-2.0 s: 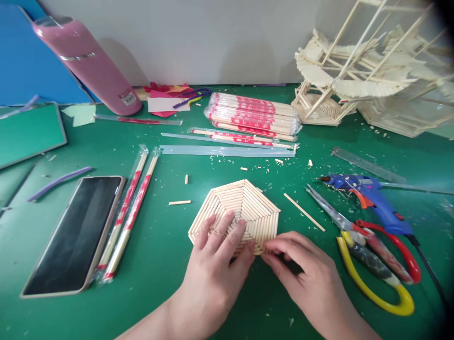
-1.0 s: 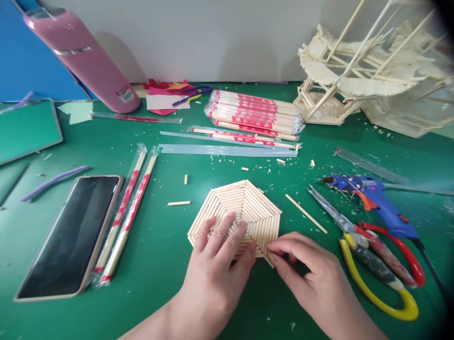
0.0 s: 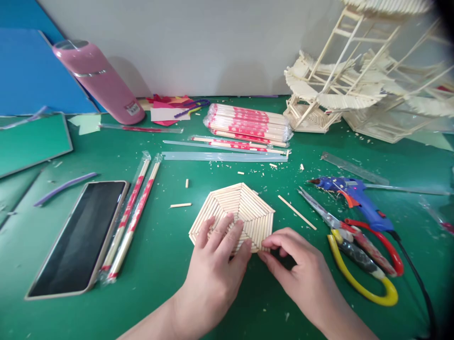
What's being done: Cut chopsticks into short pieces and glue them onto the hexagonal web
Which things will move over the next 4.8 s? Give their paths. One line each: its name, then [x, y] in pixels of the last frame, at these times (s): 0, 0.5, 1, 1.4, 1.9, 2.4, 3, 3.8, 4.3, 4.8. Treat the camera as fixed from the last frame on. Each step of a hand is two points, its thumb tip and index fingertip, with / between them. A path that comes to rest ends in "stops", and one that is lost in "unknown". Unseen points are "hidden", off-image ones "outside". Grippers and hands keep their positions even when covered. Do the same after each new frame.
hexagonal chopstick web: [233, 223] [234, 223] [239, 232] [237, 231] [235, 226] [234, 224] [236, 228] [235, 225] stops
left hand: [245, 251]/[252, 246] [246, 252]/[253, 245] [210, 272]/[217, 245] [224, 264]/[231, 253] [225, 258]/[230, 251] [224, 255]/[230, 249] [223, 262]/[213, 222] [220, 261]/[219, 228] [220, 262]/[220, 229] [225, 257]/[219, 228]
right hand: [267, 252]/[263, 251] [276, 247]/[276, 238] [316, 236]/[312, 249] [263, 260]/[257, 250] [256, 253]/[250, 244] [257, 251]/[250, 244] [254, 257]/[249, 241] [242, 254]/[231, 243] [241, 252]/[232, 241] [253, 253]/[241, 239]

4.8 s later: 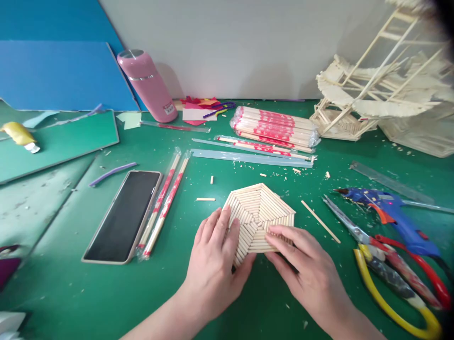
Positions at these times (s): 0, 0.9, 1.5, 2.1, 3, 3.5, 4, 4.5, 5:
hexagonal chopstick web: [258, 222] [261, 224] [256, 219] [259, 224] [261, 227] [260, 220] [262, 209] [261, 238] [262, 232]
short chopstick offcut: [206, 199] [206, 199] [206, 199] [206, 199] [206, 199] [210, 185] stops
left hand: [245, 252]/[242, 224] [249, 251]/[244, 221] [272, 247]/[273, 225] [277, 248]/[274, 226] [246, 253]/[239, 206] [264, 248]/[261, 189] [271, 234]/[265, 179] [260, 268]/[261, 203] [270, 266]/[264, 202]
right hand: [273, 252]/[263, 237] [287, 256]/[280, 237] [289, 251]/[279, 241] [298, 252]/[285, 241] outside/[228, 319] outside/[151, 321] [181, 299]/[206, 234] [311, 328]/[341, 291] [411, 308]/[407, 273]

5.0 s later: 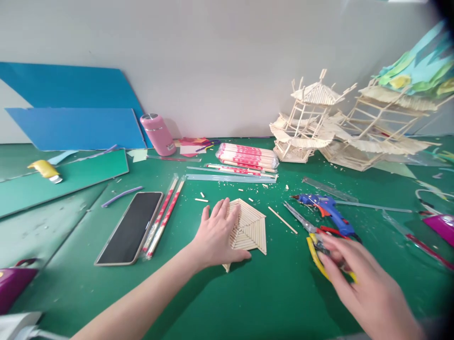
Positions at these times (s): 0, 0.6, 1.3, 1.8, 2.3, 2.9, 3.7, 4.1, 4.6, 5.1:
long cut chopstick piece: [283, 220] [282, 220] [287, 214] [252, 253] [247, 252] [246, 251] [254, 252] [237, 237] [249, 249] [250, 250]
left hand: [245, 255]/[239, 207] [231, 260]/[228, 234] [214, 228]/[218, 217] [232, 259]/[233, 233] [230, 260]/[234, 240] [231, 248]/[235, 241] [237, 253]/[239, 238] [239, 227]/[248, 233] [253, 249]/[262, 254] [249, 255]/[256, 271]
right hand: [326, 261]/[322, 239] [294, 225]/[289, 225] [291, 226]/[286, 226] [267, 254]/[259, 250] [262, 254]/[255, 252] [262, 253]/[253, 248] [270, 255]/[264, 252] [314, 249]/[310, 235] [334, 264]/[329, 242] unknown

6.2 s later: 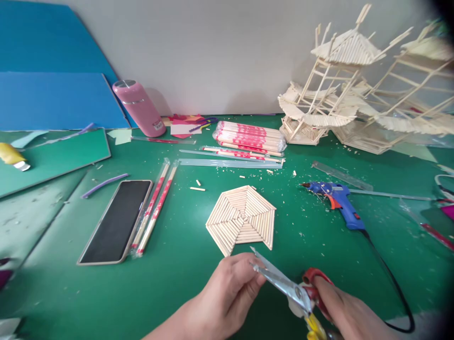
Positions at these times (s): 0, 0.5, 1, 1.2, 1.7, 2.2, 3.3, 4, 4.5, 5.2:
long cut chopstick piece: [255, 267] [271, 279] [270, 278] [266, 282] [261, 286] [255, 248] [247, 245] [252, 244] stops
red and yellow handled scissors: hidden [337, 267] [335, 245] [334, 236] stops
left hand: [262, 276]/[275, 292] [273, 284]/[288, 293] [273, 281]/[282, 287] [263, 272]/[264, 283] [250, 287]/[252, 290] [234, 250]/[235, 228] [236, 245]/[241, 231] [235, 244]/[243, 242] [234, 244]/[243, 241] [234, 247]/[242, 230]

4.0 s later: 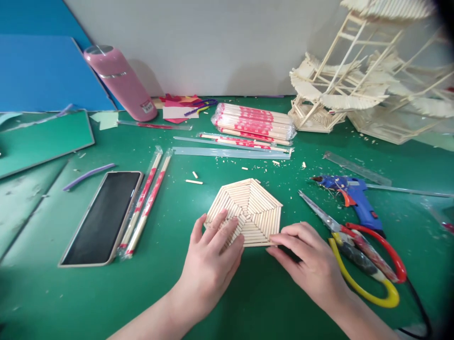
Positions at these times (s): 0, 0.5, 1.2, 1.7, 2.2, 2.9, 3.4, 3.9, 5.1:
left hand: [237, 245]/[246, 243] [235, 245]/[245, 241] [235, 248]/[244, 230] [236, 254]/[244, 229] [235, 256]/[243, 227] [233, 252]/[243, 228] [234, 249]/[243, 230] stops
right hand: [274, 248]/[269, 241] [282, 245]/[273, 244] [281, 244]/[273, 246] [282, 245]/[273, 249] stops

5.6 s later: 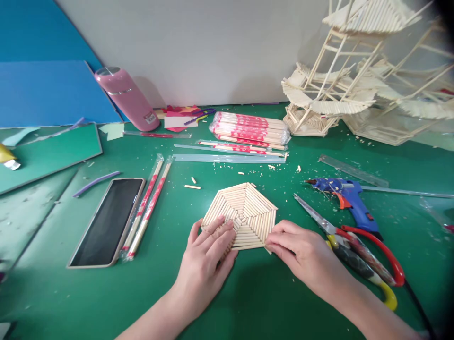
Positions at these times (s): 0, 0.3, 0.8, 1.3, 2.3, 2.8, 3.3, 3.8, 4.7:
long cut chopstick piece: [248, 247] [248, 246] [251, 248] [257, 252] [257, 251] [251, 248] [249, 246] [249, 246] [261, 245]
left hand: [231, 248]/[239, 235] [232, 249]/[239, 234] [253, 248]/[252, 223] [256, 241]/[260, 228] [256, 238]/[259, 229] [239, 249]/[243, 226] [238, 247]/[243, 229] [238, 245]/[243, 229] [259, 244]/[261, 243]

